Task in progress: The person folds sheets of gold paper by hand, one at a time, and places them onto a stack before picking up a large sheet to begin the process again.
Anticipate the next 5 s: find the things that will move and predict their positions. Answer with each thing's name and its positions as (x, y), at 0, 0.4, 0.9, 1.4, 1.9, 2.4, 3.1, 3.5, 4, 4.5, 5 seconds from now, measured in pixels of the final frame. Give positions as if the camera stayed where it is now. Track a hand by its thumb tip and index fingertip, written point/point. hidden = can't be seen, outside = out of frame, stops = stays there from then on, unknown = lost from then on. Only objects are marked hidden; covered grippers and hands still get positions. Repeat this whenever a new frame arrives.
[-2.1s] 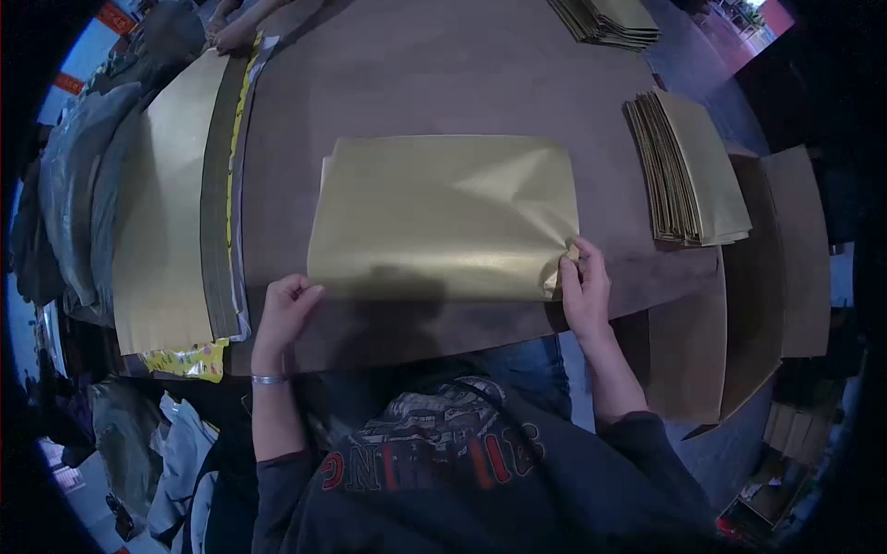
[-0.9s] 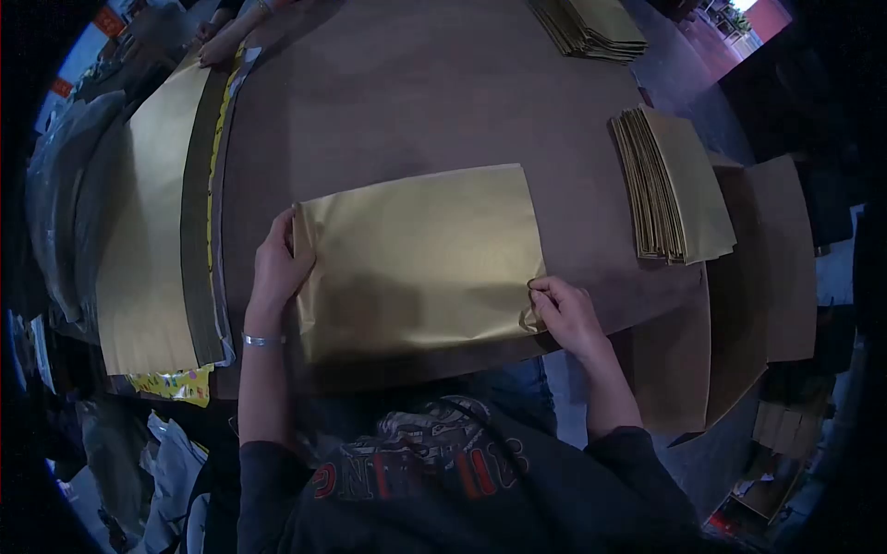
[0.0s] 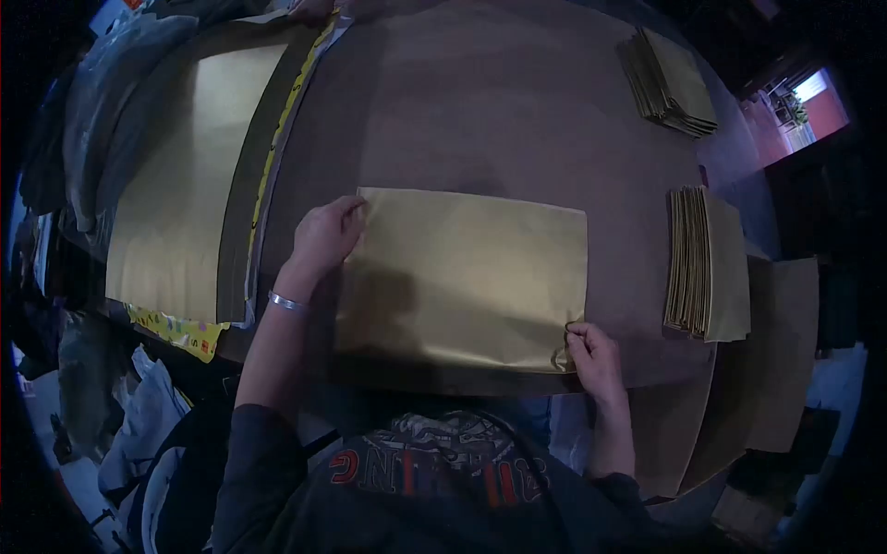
folded gold paper sheet: (466, 281) (466, 280) (467, 278) (472, 278) (471, 279) (463, 279) (454, 281) (444, 280) (433, 287) (448, 279) (446, 280)
left hand: (360, 222)/(357, 198) (358, 225)/(352, 193) (359, 222)/(361, 176) (357, 227)/(360, 188) (358, 226)/(360, 186) (366, 230)/(365, 189) (395, 236)/(376, 193) (351, 263)/(341, 235) (348, 357)/(357, 326) (322, 339)/(319, 323) (404, 334)/(381, 286)
right hand: (572, 337)/(571, 331) (571, 337)/(570, 335) (571, 336)/(571, 333) (573, 333)/(572, 331) (514, 280)/(530, 246) (532, 240)/(561, 207) (532, 239)/(558, 208) (443, 239)/(451, 200) unknown

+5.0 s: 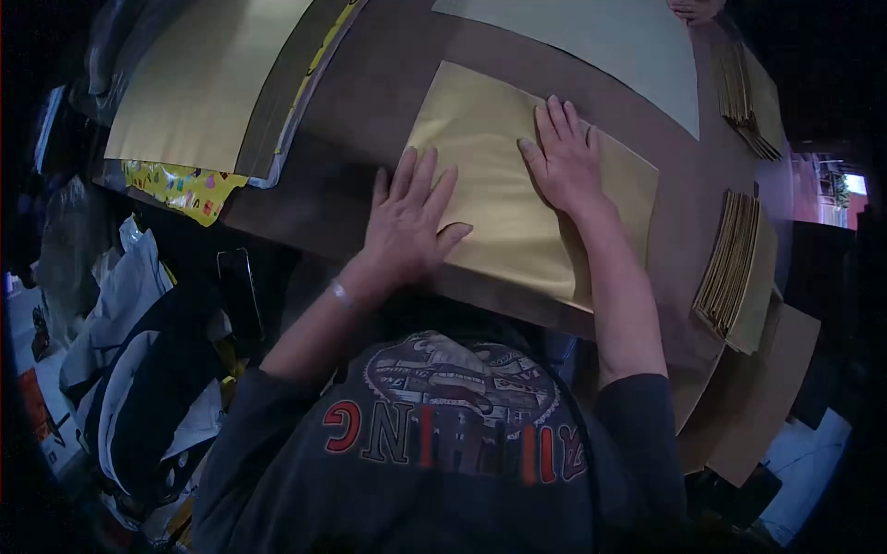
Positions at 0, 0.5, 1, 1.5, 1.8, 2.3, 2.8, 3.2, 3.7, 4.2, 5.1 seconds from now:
folded gold paper sheet: (521, 184) (522, 192) (530, 196) (525, 196) (535, 190) (541, 194) (536, 191) (541, 167) (497, 173) (503, 222) (502, 231)
left hand: (460, 230)/(450, 170) (497, 293)/(506, 224) (582, 366)/(622, 325) (459, 299)/(455, 230) (435, 293)/(433, 234) (500, 247)/(521, 203) (469, 89)/(464, 65) (437, 84)/(415, 76) (370, 236)/(370, 213) (400, 229)/(419, 221) (392, 250)/(404, 238)
right hand: (525, 141)/(543, 105) (523, 148)/(542, 108) (522, 153)/(540, 109) (523, 153)/(540, 109) (441, 188)/(457, 136) (558, 171)/(576, 135) (464, 270)/(457, 230) (535, 251)/(532, 225) (576, 255)/(570, 231) (583, 301)/(584, 260) (576, 287)/(580, 272)

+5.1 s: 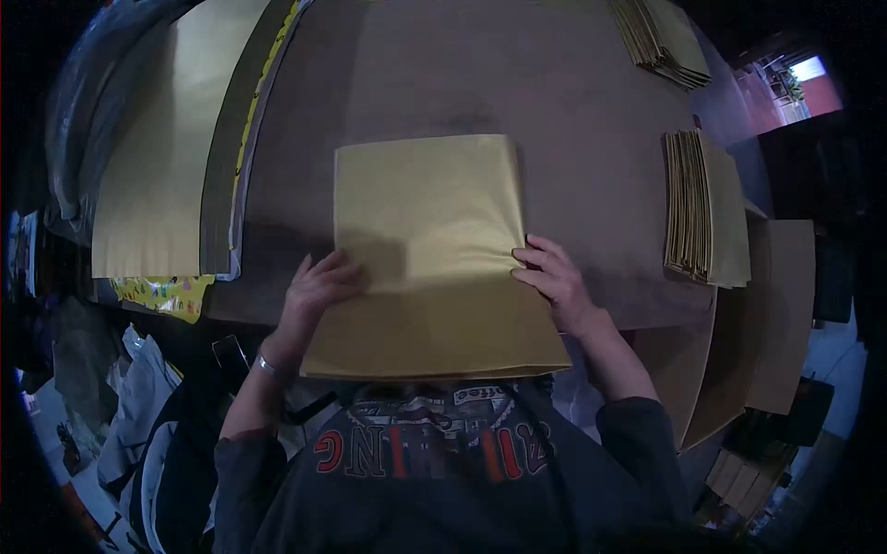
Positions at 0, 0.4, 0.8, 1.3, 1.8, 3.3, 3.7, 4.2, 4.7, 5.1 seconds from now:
folded gold paper sheet: (432, 260) (428, 220) (428, 202) (432, 198) (426, 201) (434, 200) (428, 205) stops
left hand: (345, 305)/(352, 292) (344, 282)/(347, 270) (340, 237)/(333, 233) (416, 147)/(417, 128) (419, 144)/(418, 138) (397, 211)/(392, 159) (477, 226)/(463, 171) (395, 191)/(377, 150) (392, 189)/(378, 149) (435, 202)/(419, 161)
right hand: (521, 289)/(518, 273) (519, 268)/(523, 255) (519, 231)/(521, 216) (519, 227)/(521, 219) (521, 218)/(521, 210) (462, 186)/(476, 144) (477, 178)/(486, 140) (423, 224)/(429, 174) (443, 272)/(454, 213) (480, 274)/(495, 214)

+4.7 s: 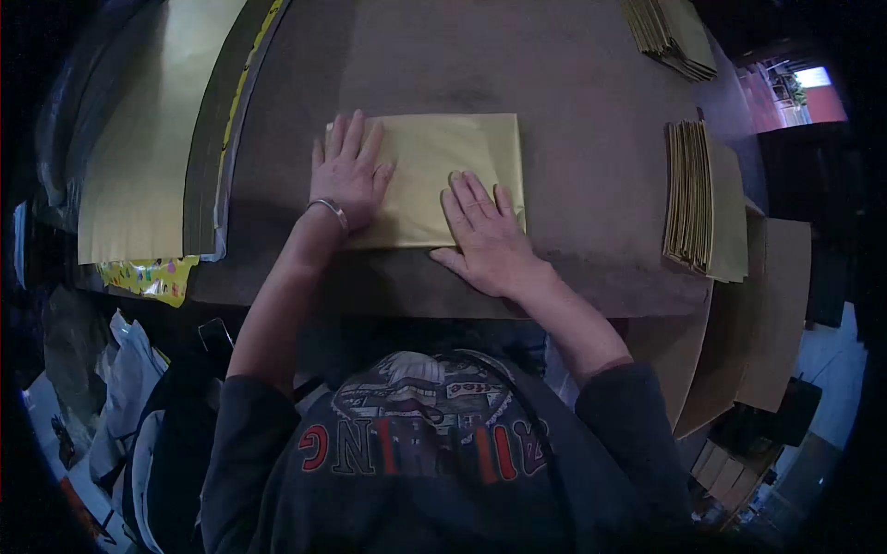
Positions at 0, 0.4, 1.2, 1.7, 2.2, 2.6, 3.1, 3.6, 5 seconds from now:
folded gold paper sheet: (424, 181) (423, 180) (420, 179) (420, 180) (420, 180) (422, 181) (422, 181) (422, 180) (407, 178)
left hand: (387, 165)/(373, 123) (432, 179)/(416, 136) (387, 245)/(373, 190) (350, 246)/(343, 201) (350, 246)/(344, 200) (344, 244)/(337, 199) (335, 246)/(349, 218) (334, 248)/(350, 220) (288, 234)/(278, 216)
right hand: (438, 253)/(451, 191) (477, 256)/(494, 194) (482, 254)/(494, 191) (375, 300)/(368, 237) (461, 298)/(464, 242) (501, 290)/(510, 238) (509, 239)/(520, 193) (505, 159)/(515, 121) (385, 296)/(350, 256)

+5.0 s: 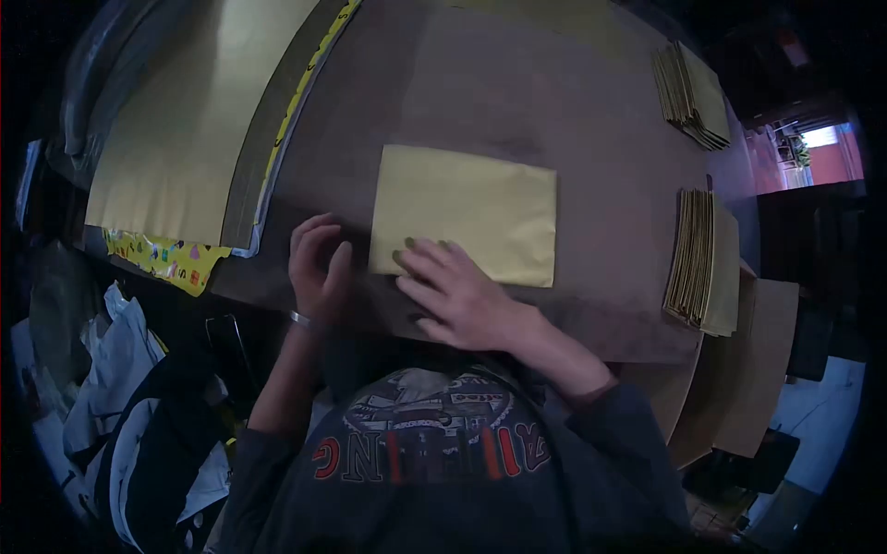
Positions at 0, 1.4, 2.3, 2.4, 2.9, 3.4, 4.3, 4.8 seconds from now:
folded gold paper sheet: (466, 215) (678, 168) (733, 272) (733, 273) (724, 270) (718, 265) (732, 271) (731, 278)
left hand: (337, 245)/(331, 226) (370, 211)/(368, 204) (392, 238)/(388, 232) (391, 238)/(388, 232) (386, 236)/(385, 231) (389, 234)/(387, 234) (394, 239)/(391, 234) (385, 246)/(379, 236)
right hand: (426, 321)/(403, 279) (727, 215)/(731, 213) (712, 304)/(715, 301) (711, 305)/(712, 299) (744, 297)/(753, 301) (734, 294)/(735, 300) (708, 253)/(716, 250) (707, 264)/(713, 258)

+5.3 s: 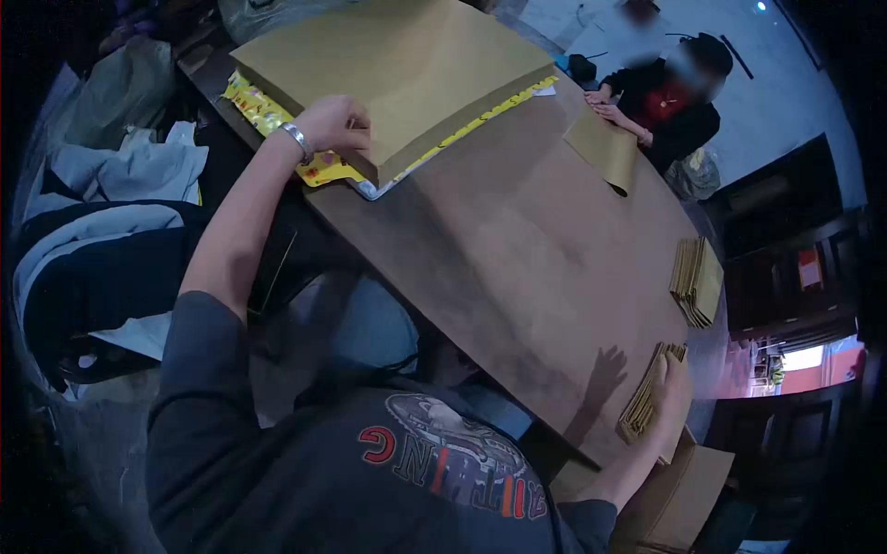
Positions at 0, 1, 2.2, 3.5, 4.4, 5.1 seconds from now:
large gold paper sheet: (395, 66) (389, 73) (395, 75) (394, 72) (400, 62) (409, 107)
left hand: (363, 144)/(360, 127) (360, 122)/(352, 124) (360, 124)/(355, 126) (362, 132)/(360, 119) (368, 109)/(371, 108) (455, 205)/(453, 200)
right hand: (660, 357)/(668, 352) (435, 164)/(432, 123) (433, 144)/(425, 115) (419, 126)/(412, 110) (431, 137)/(439, 131) (510, 177)/(510, 163)

